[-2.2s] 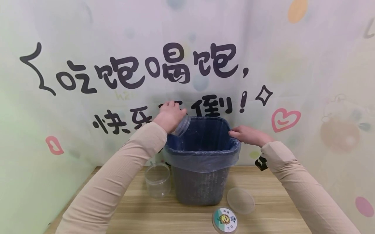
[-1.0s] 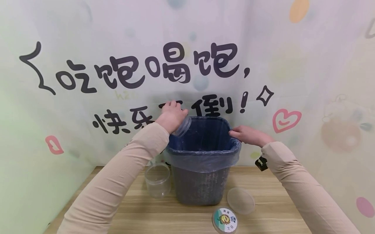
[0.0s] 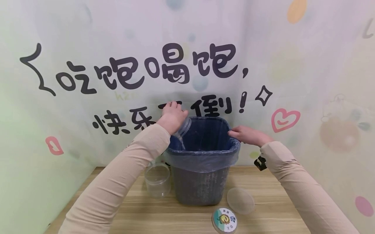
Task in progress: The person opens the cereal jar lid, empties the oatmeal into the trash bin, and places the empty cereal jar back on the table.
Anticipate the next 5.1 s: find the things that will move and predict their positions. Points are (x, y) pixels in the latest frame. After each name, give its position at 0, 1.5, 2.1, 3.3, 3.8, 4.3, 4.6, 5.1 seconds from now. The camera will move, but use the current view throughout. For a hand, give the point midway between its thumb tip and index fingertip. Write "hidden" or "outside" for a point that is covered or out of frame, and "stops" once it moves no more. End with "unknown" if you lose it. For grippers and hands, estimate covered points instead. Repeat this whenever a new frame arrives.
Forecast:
clear plastic cereal jar: (178, 122) (179, 123) (180, 123) (181, 120) (185, 120) (189, 107) (184, 119) (174, 119)
left hand: (179, 119) (185, 117) (183, 116) (183, 110) (189, 113) (184, 108) (184, 111) (173, 115)

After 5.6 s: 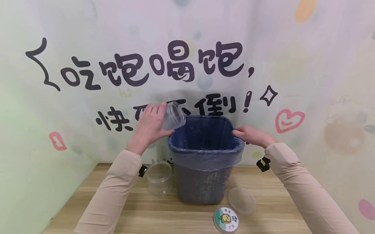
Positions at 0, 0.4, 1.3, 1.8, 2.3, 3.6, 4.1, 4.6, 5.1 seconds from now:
clear plastic cereal jar: (171, 117) (164, 120) (149, 138) (149, 150) (152, 165) (170, 210) (173, 210) stops
left hand: (169, 118) (161, 121) (150, 139) (150, 152) (153, 165) (170, 209) (171, 208) (169, 204) unknown

